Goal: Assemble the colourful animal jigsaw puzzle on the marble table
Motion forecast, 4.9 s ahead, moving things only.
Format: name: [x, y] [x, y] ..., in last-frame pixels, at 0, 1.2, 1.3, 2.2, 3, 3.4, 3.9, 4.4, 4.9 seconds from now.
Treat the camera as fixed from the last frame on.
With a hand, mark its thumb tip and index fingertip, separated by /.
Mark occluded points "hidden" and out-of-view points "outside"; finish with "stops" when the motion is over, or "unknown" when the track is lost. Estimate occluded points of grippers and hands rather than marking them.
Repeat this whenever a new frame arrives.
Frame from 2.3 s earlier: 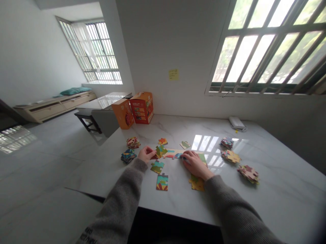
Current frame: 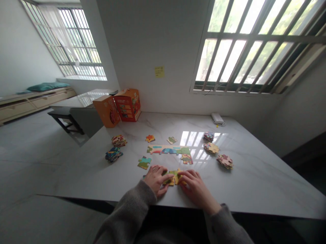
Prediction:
green tree puzzle piece: [172, 140] [172, 140] [172, 140] [172, 140] [172, 140] [172, 140] [172, 139] [172, 139] [164, 144]
left hand: [167, 186]/[173, 178] [165, 181]/[171, 174] [166, 180]/[170, 176] [166, 180]/[170, 177] [168, 180]/[172, 178] [164, 176]/[168, 170] [163, 174]/[166, 172] [163, 175]/[166, 172] [160, 169]/[162, 165]
right hand: [182, 184]/[179, 184] [182, 182]/[177, 183] [182, 182]/[176, 182] [181, 184]/[173, 176] [179, 182]/[174, 180] [177, 150]/[176, 147] [170, 143]/[173, 138] [170, 142]/[170, 137] [167, 140]/[170, 143]

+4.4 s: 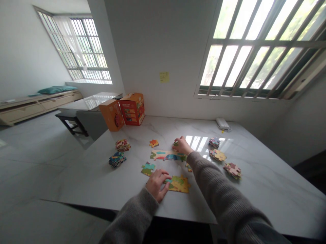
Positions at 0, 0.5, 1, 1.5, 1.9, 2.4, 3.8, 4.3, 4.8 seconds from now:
green tree puzzle piece: [176, 144] [169, 150] [161, 156] [148, 154] [149, 155] [152, 156] [151, 154] stops
left hand: [167, 183]/[171, 180] [164, 177]/[167, 172] [157, 162]/[159, 151] [145, 158]/[146, 152] [145, 157]/[148, 147] [149, 160]/[152, 154] [147, 155]/[148, 152] [145, 152]/[146, 150] [153, 146]/[150, 139]
right hand: [174, 147]/[175, 142] [172, 146]/[175, 149] [169, 156]/[170, 157] [174, 160]/[171, 160] [173, 163]/[170, 160] [184, 164]/[180, 157] [194, 162]/[191, 158] stops

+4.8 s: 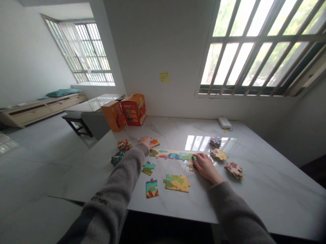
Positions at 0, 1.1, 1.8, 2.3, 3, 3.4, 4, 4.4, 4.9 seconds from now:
orange and red puzzle piece: [155, 143] [166, 156] [173, 162] [185, 159] [194, 184] [195, 184] [196, 187] [193, 184] [194, 184]
left hand: [154, 145]/[151, 139] [165, 156]/[160, 154] [170, 161]/[170, 157] [165, 158]/[166, 157] [187, 199]/[190, 187] [186, 198]/[188, 188] [182, 197]/[185, 189] stops
right hand: [194, 161]/[192, 156] [194, 160]/[193, 156] [178, 163]/[176, 156] [190, 160]/[188, 153] [202, 185]/[196, 177] [194, 189]/[195, 176] [196, 195]/[197, 183] [202, 189]/[196, 179] [196, 189]/[195, 178]

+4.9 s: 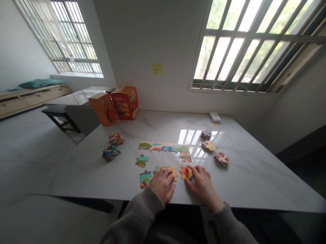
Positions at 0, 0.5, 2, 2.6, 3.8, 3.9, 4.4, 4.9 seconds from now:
orange and red puzzle piece: [186, 173] [185, 173] [185, 174] [187, 172] [167, 156] [165, 154] [164, 155] [177, 145]
teal and green puzzle piece: [142, 161] [142, 161] [143, 157] [143, 158] [146, 164] [146, 162] [154, 155] [140, 150]
left hand: [173, 185]/[176, 179] [134, 163]/[137, 160] [141, 159]/[141, 155] [143, 160]/[142, 152] [143, 158]/[142, 158] [143, 156]/[141, 157] [150, 151]/[147, 150] [135, 146]/[133, 147]
right hand: [188, 178]/[187, 167] [186, 177]/[187, 167] [188, 177]/[188, 166] [189, 177]/[187, 164] [172, 155]/[174, 159] [169, 153]/[171, 157] [165, 154]/[166, 159] [180, 144]/[180, 148]

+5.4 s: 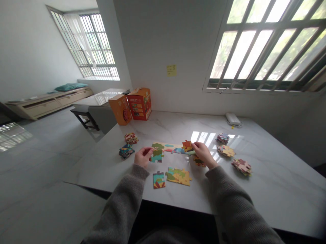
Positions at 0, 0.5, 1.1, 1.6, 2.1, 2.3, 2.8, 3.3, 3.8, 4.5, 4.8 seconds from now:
orange and red puzzle piece: [187, 146] [182, 146] stops
teal and green puzzle piece: [156, 155] [162, 157] [168, 154] [171, 152] [169, 153] [168, 155] [164, 160] [162, 160] [165, 161] [167, 168] [163, 174]
teal puzzle piece with red and yellow stripes: [159, 180] [159, 180] [159, 180] [159, 180] [159, 180] [159, 180] [159, 180] [159, 180] [159, 180] [147, 157] [147, 158]
left hand: [154, 149]/[153, 150] [160, 151]/[157, 152] [156, 147]/[156, 147] [163, 159]/[163, 147] [161, 157]/[162, 149] [163, 159]/[164, 150] [163, 151]/[161, 149] [163, 152]/[162, 153] [159, 150]/[159, 152] [159, 174]/[161, 163] [163, 181]/[165, 171]
right hand: [192, 144]/[191, 148] [186, 144]/[185, 148] [172, 153]/[170, 149] [176, 152]/[173, 148] [174, 153]/[172, 149] [173, 155]/[171, 151] [169, 160]/[169, 157] [168, 165]/[167, 156] [169, 168]/[168, 157] [170, 173]/[173, 168] [170, 181]/[170, 175]

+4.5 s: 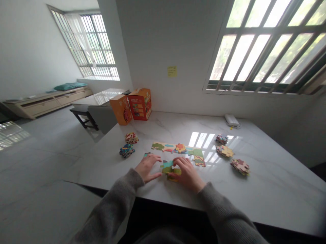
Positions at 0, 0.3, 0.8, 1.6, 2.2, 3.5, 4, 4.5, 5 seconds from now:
green and yellow puzzle piece: [173, 175] [173, 175] [173, 175] [175, 174] [178, 179] stops
yellow puzzle piece: hidden hidden hidden [185, 176] [188, 181] stops
orange and red puzzle piece: [180, 148] [180, 148] [180, 148] [180, 148] [180, 148] [180, 148] [180, 148] [179, 151] [188, 155]
teal and green puzzle piece: [168, 167] [164, 172] [163, 173] [165, 172] [167, 177] [171, 176] stops
left hand: [159, 172]/[161, 162] [163, 180]/[166, 170] [163, 179]/[165, 171] [165, 188]/[169, 178] [168, 194]/[174, 186] [169, 181]/[173, 177] [171, 184]/[174, 178] stops
right hand: [170, 172]/[174, 167] [170, 180]/[171, 174] [174, 180]/[174, 177] [190, 182]/[185, 178] [195, 194]/[188, 188] [197, 163]/[193, 161] [184, 153]/[181, 150] [182, 156]/[180, 150] [189, 161]/[187, 153]

